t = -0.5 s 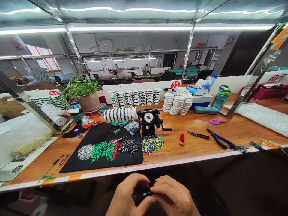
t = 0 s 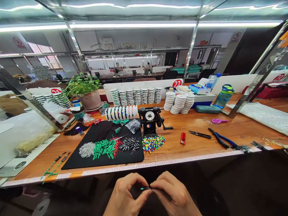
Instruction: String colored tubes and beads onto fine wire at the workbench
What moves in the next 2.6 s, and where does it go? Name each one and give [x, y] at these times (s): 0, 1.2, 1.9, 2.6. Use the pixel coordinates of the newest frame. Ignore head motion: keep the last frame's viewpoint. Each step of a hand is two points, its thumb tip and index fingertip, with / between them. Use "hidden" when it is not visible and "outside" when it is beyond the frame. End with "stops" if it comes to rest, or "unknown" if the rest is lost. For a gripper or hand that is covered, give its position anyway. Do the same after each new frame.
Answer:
fine wire with green tubes and beads: [145, 188] [150, 197] [155, 200] [154, 197]
left hand: [149, 188]/[147, 191] [143, 193]/[145, 200] [143, 196]/[148, 199] [146, 194]/[148, 198]
right hand: [156, 187]/[151, 189] [160, 200]/[156, 204] [156, 201]/[153, 203] [157, 201]/[152, 201]

